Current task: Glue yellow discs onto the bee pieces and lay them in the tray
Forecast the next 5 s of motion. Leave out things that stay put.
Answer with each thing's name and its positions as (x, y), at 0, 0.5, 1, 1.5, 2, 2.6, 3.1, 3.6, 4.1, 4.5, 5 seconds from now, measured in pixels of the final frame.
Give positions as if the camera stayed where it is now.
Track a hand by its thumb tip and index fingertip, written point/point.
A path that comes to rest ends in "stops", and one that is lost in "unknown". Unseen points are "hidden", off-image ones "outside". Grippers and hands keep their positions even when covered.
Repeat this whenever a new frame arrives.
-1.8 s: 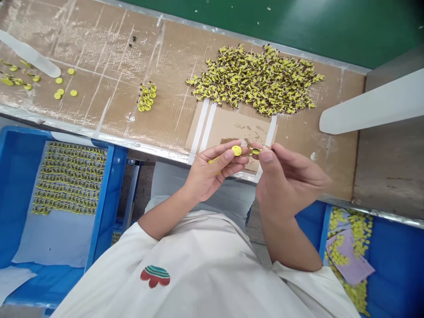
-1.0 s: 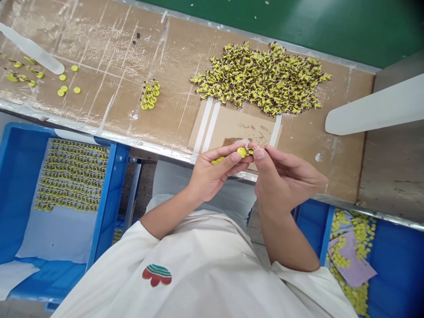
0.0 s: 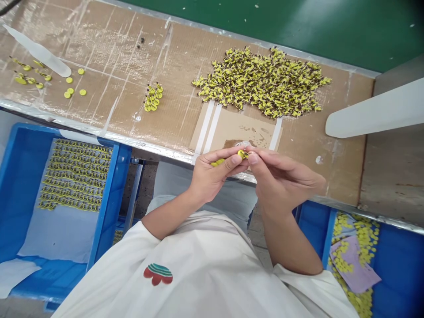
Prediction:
yellow disc: (240, 154) (236, 153) (230, 154) (224, 152) (219, 152) (183, 150) (164, 119) (169, 105) stops
yellow and brown bee piece: (245, 155) (240, 154) (232, 155) (227, 153) (222, 153) (184, 151) (164, 117) (169, 103) stops
handful of yellow discs: (218, 163) (214, 165) (205, 168) (198, 168) (197, 167) (163, 168) (151, 155) (145, 153) (155, 154) (169, 154) (177, 158)
left hand: (242, 156)/(242, 148) (239, 156)/(238, 146) (232, 159)/(231, 147) (227, 158)/(225, 145) (221, 158)/(218, 145) (183, 154)/(182, 143) (145, 134)/(154, 126) (135, 134)/(150, 125) (144, 130)/(164, 124) (164, 135)/(180, 131) (182, 143)/(186, 135)
right hand: (250, 159)/(261, 154) (243, 156)/(253, 151) (237, 154)/(245, 152) (229, 153)/(237, 151) (225, 153)/(232, 151) (186, 148)/(193, 146) (164, 114)/(171, 110) (167, 106)/(171, 99) (165, 153)/(149, 143) (179, 161)/(165, 154) (189, 163)/(175, 162)

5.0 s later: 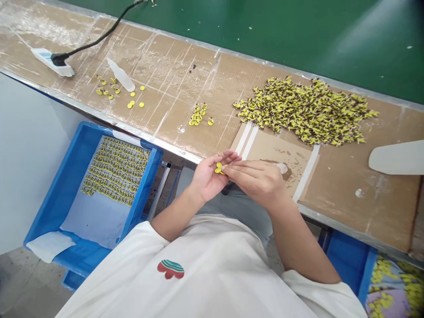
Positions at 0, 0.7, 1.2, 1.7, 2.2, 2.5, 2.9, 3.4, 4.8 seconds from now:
handful of yellow discs: (219, 170) (232, 182) (226, 176) (225, 174) (224, 174) (228, 171) (234, 168) stops
yellow disc: hidden (245, 168) (233, 158) (237, 158) (236, 156) (240, 155) (246, 151) stops
yellow and brown bee piece: hidden hidden hidden hidden (307, 134) (321, 154) (292, 169) (288, 169) (285, 169)
left hand: (225, 158)/(231, 151) (242, 167)/(246, 160) (236, 160)/(233, 153) (237, 159)/(236, 152) (236, 158)/(235, 152) (239, 156)/(240, 149) (245, 152)/(246, 146) (245, 152)/(247, 147) (242, 151)/(243, 146)
right hand: (230, 176)/(219, 174) (248, 170)/(251, 167) (304, 150)/(316, 145) (299, 141)/(298, 139) (303, 138)/(306, 132) (328, 150)/(332, 151) (297, 171)/(301, 168) (292, 170)/(294, 170) (289, 169)/(290, 170)

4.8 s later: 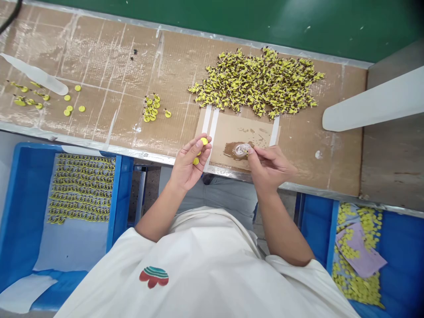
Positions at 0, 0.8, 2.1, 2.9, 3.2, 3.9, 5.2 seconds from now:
handful of yellow discs: (196, 160) (202, 169) (211, 170) (211, 170) (210, 171) (205, 172) (191, 168)
yellow disc: (204, 141) (214, 148) (233, 163) (232, 163) (232, 164) (226, 162) (207, 156)
yellow and brown bee piece: (247, 150) (277, 148) (243, 164) (239, 164) (236, 166) (229, 163) (209, 158)
left hand: (201, 142)/(202, 135) (212, 149)/(213, 142) (232, 163)/(236, 155) (232, 162)/(236, 155) (231, 163)/(235, 156) (228, 164)/(229, 156) (208, 159)/(207, 154)
right hand: (250, 150)/(252, 150) (283, 144)/(288, 142) (249, 165)/(260, 160) (245, 165)/(256, 160) (242, 167)/(252, 162) (233, 169)/(242, 163) (214, 157)/(219, 153)

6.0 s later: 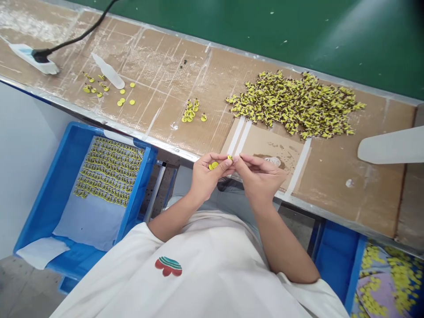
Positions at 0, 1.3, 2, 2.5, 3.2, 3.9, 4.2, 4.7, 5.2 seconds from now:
handful of yellow discs: (213, 165) (189, 161) (206, 166) (218, 170) (217, 172) (218, 169) (222, 166) (227, 161) (233, 157)
yellow disc: (229, 158) (210, 126) stops
yellow and brown bee piece: (231, 159) (211, 123) stops
yellow disc: hidden hidden (222, 157) (229, 168) (227, 157) (229, 154) (240, 151) (245, 151) (246, 153)
yellow and brown bee piece: hidden hidden hidden hidden hidden (321, 143) (315, 157) (303, 161) (289, 162)
left hand: (232, 160)/(228, 158) (186, 145)/(197, 143) (211, 152)/(220, 148) (231, 170)/(232, 162) (226, 158)/(226, 151) (228, 154)/(228, 148) (239, 153)/(238, 145) (245, 154)/(244, 145) (247, 157)/(246, 147)
right hand: (235, 157)/(240, 155) (209, 124)/(214, 119) (221, 159)/(226, 153) (231, 173)/(237, 160) (269, 126)/(273, 122) (311, 141)/(315, 137) (307, 155)/(311, 153) (307, 158)/(311, 155) (294, 164)/(298, 160)

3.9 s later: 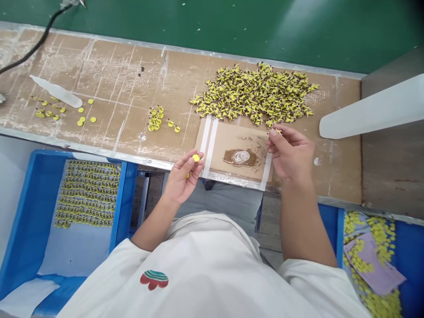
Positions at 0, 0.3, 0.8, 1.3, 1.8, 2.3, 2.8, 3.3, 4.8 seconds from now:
handful of yellow discs: (188, 175) (191, 172) (196, 166) (201, 160) stops
yellow disc: (196, 158) (206, 153) (211, 152) stops
yellow and brown bee piece: (278, 132) (277, 146) (266, 151) (254, 155) (247, 157) (260, 151) (247, 156) (244, 157) (243, 157)
left hand: (195, 158)/(194, 152) (205, 156)/(204, 147) (210, 156)/(210, 146) stops
right hand: (269, 132)/(274, 127) (268, 145)/(274, 142) (268, 149)/(273, 144) (258, 157)/(262, 152) (251, 157)/(253, 154) (263, 154)/(265, 146) (249, 157)/(254, 153) stops

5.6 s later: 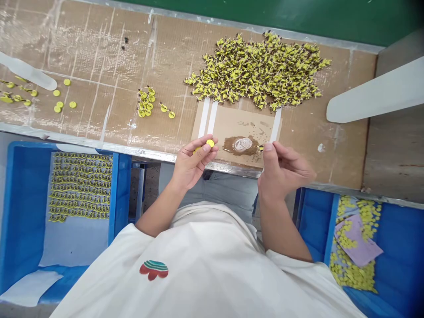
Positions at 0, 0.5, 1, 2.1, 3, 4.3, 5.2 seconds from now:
handful of yellow discs: (197, 150) (201, 154) (209, 165) (205, 167) (205, 168) hidden hidden
yellow disc: (210, 143) (215, 147) (228, 159) (227, 160) (224, 161) (220, 158) (218, 162)
yellow and brown bee piece: (260, 148) (276, 151) (246, 157) (234, 159) (228, 163) (223, 159) (221, 162)
left hand: (210, 146)/(209, 136) (215, 150)/(214, 140) (227, 160)/(229, 151) (226, 159)/(231, 153) (223, 161)/(226, 155) (223, 166)/(221, 153) (219, 168)/(218, 155)
right hand: (269, 143)/(275, 142) (281, 145)/(275, 151) (252, 155)/(263, 149) (239, 160)/(249, 153) (231, 166)/(239, 161) (227, 158)/(234, 156) (225, 159)/(232, 158)

